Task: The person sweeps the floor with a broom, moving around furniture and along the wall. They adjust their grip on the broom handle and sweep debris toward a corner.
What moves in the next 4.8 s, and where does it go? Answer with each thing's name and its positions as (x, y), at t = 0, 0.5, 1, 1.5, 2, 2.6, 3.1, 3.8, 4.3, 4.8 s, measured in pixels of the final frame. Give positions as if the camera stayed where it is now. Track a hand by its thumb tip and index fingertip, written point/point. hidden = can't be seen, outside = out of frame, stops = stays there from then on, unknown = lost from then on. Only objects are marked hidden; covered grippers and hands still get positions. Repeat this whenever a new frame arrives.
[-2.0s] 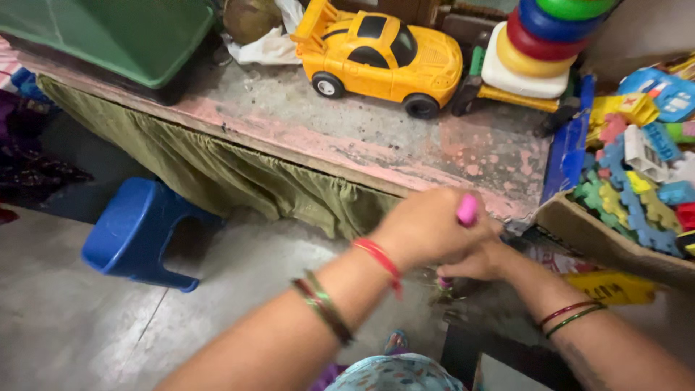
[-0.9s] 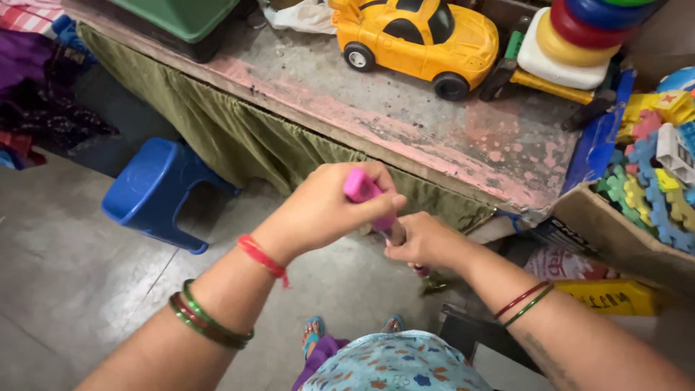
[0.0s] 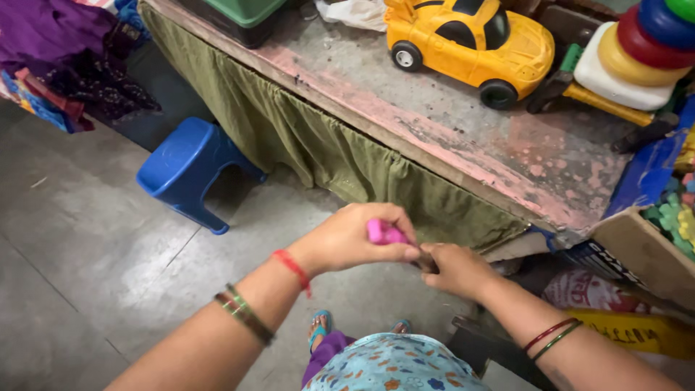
grass broom with pink handle: (418, 254) (465, 271) (470, 279) (428, 273) (447, 280) (524, 259) (509, 229) (478, 236) (471, 220) (531, 253)
left hand: (411, 258)/(405, 243) (471, 296)/(470, 270) (491, 298)/(484, 273) (442, 292)/(443, 270) (459, 294)/(459, 275) (537, 282)/(532, 258) (521, 255)/(514, 231) (500, 225)/(487, 218) (477, 186)/(470, 186) (546, 232)/(533, 230)
right hand: (425, 278)/(423, 258) (482, 278)/(476, 255) (471, 285)/(468, 264) (421, 292)/(429, 263) (449, 274)/(446, 250) (506, 271)/(496, 255) (487, 258)/(475, 249) (468, 255)/(464, 232) (457, 245)/(453, 218) (524, 280)/(526, 269)

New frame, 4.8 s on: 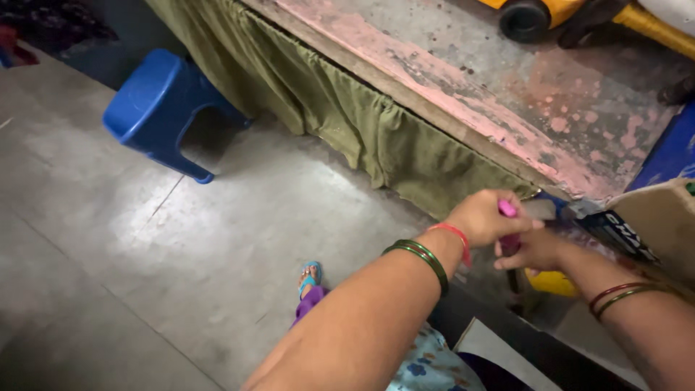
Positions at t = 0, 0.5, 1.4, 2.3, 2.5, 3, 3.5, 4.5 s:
grass broom with pink handle: (510, 244) (467, 223) (357, 242) (335, 240) (303, 243) (311, 251) (276, 250) (323, 202)
left hand: (532, 229)/(519, 224) (511, 199)/(482, 191) (375, 229)/(355, 223) (338, 240)/(326, 225) (295, 234)/(284, 220) (282, 262)/(280, 238) (273, 252)/(260, 231) (313, 241)/(300, 216)
right hand: (498, 267)/(501, 256) (449, 239)/(453, 232) (347, 261)/(352, 243) (335, 250)/(346, 237) (309, 254)/(319, 234) (327, 259)/(344, 240) (289, 261)/(296, 238) (332, 236)/(334, 219)

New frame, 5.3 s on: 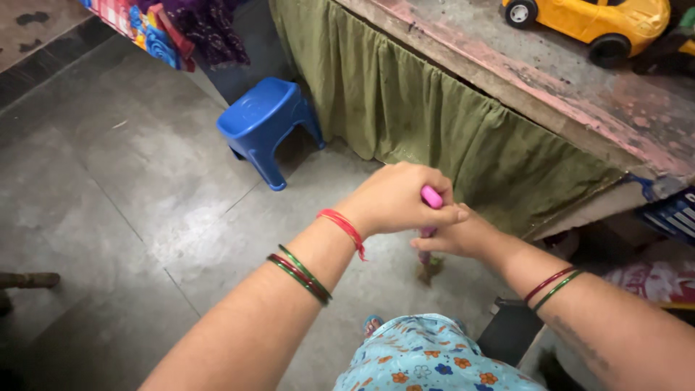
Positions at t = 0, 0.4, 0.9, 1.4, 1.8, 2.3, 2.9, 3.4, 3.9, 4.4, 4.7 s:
grass broom with pink handle: (428, 231) (444, 238) (445, 224) (447, 227) (430, 224) (456, 248) (453, 235) (462, 236) (460, 288) (436, 273) (438, 247)
left hand: (461, 219)/(440, 214) (480, 227)/(463, 221) (467, 237)/(462, 230) (477, 242)/(461, 235) (454, 241)/(442, 234) (493, 238)/(472, 232) (472, 252)/(467, 245) (481, 250)/(463, 228) (382, 289)/(382, 259) (361, 292)/(360, 269) (355, 284)/(353, 264)
right hand: (415, 245)/(424, 234) (433, 253)/(440, 245) (437, 259)/(438, 240) (434, 263)/(434, 242) (424, 266)/(428, 246) (448, 265)/(453, 261) (443, 244)/(449, 229) (458, 230)/(435, 249) (470, 321)/(471, 317) (487, 310)/(478, 292) (486, 299)/(490, 282)

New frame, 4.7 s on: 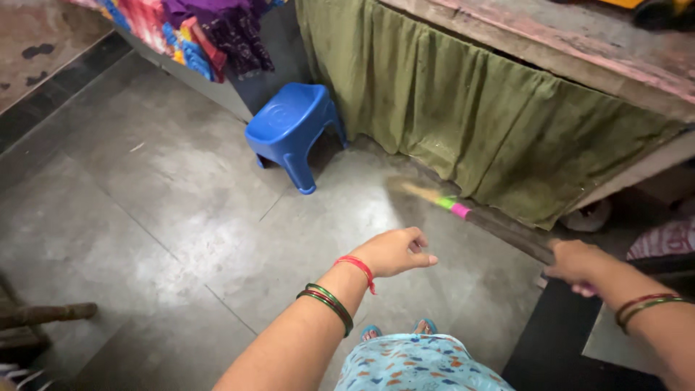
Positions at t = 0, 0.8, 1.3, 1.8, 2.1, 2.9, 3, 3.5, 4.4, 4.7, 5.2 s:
grass broom with pink handle: (494, 228) (497, 267) (477, 294) (501, 286) (474, 287) (499, 273) (497, 281) (495, 301) (515, 320) (490, 335) (474, 302)
left hand: (434, 263)/(423, 247) (343, 234)/(342, 222) (333, 243)/(334, 230) (365, 241)/(365, 230) (381, 237)/(381, 228) (355, 208)/(359, 201) (361, 214)/(366, 205) (370, 214)/(375, 206) (391, 229)/(392, 220) (400, 238)/(402, 227) (379, 218)/(382, 211)
right hand: (555, 273)/(554, 257) (537, 311)/(547, 302) (518, 345)/(522, 331) (531, 330)/(542, 327) (521, 332)/(526, 327) (531, 321)/(543, 318) (522, 330)/(535, 324) (541, 358)/(547, 351) (544, 373)/(557, 356) outside/(536, 372) (502, 365)/(508, 345)

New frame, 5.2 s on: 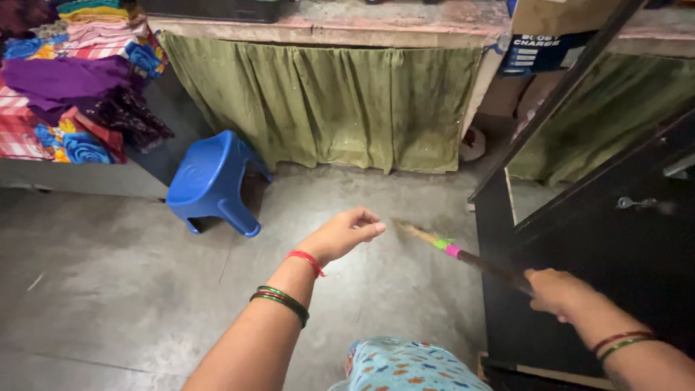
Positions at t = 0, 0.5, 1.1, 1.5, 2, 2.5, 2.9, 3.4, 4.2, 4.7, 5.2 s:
grass broom with pink handle: (484, 265) (482, 265) (468, 274) (449, 275) (443, 272) (410, 271) (403, 252) (400, 250) (404, 211) (364, 209) (356, 220)
left hand: (381, 229)/(375, 223) (358, 249)/(354, 242) (353, 268)/(347, 260) (345, 265)/(341, 258) (272, 240)/(278, 233) (242, 232)/(250, 228) (259, 222)/(266, 219) (268, 227)/(275, 224) (255, 228)/(259, 223) (256, 245)/(260, 240) (240, 263)/(242, 257)
right hand: (538, 303)/(530, 285) (536, 288)/(523, 270) (519, 290)/(507, 275) (494, 300)/(489, 287) (498, 307)/(494, 292) (454, 296)/(448, 278) (435, 285)/(438, 280) (416, 286)/(431, 272) (392, 233)/(394, 235) (364, 240)/(371, 236) (390, 238)/(389, 230)

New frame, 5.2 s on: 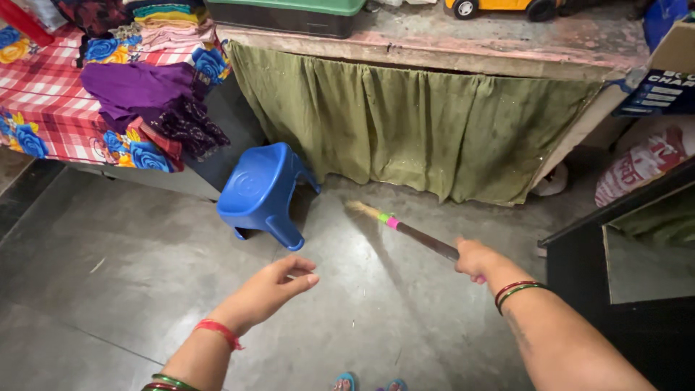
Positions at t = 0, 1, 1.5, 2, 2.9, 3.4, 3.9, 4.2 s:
grass broom with pink handle: (422, 239) (460, 246) (470, 258) (412, 261) (161, 299) (68, 260) outside outside
left hand: (314, 279)/(313, 269) (331, 277)/(328, 268) (346, 264)/(344, 256) (306, 289)/(306, 279) (63, 327)/(90, 311) (1, 303)/(26, 280) outside outside
right hand: (460, 266)/(459, 256) (514, 282)/(503, 262) (544, 286)/(524, 263) (482, 282)/(464, 260) (171, 318)/(186, 323) (60, 269)/(66, 275) (10, 219)/(7, 224) outside

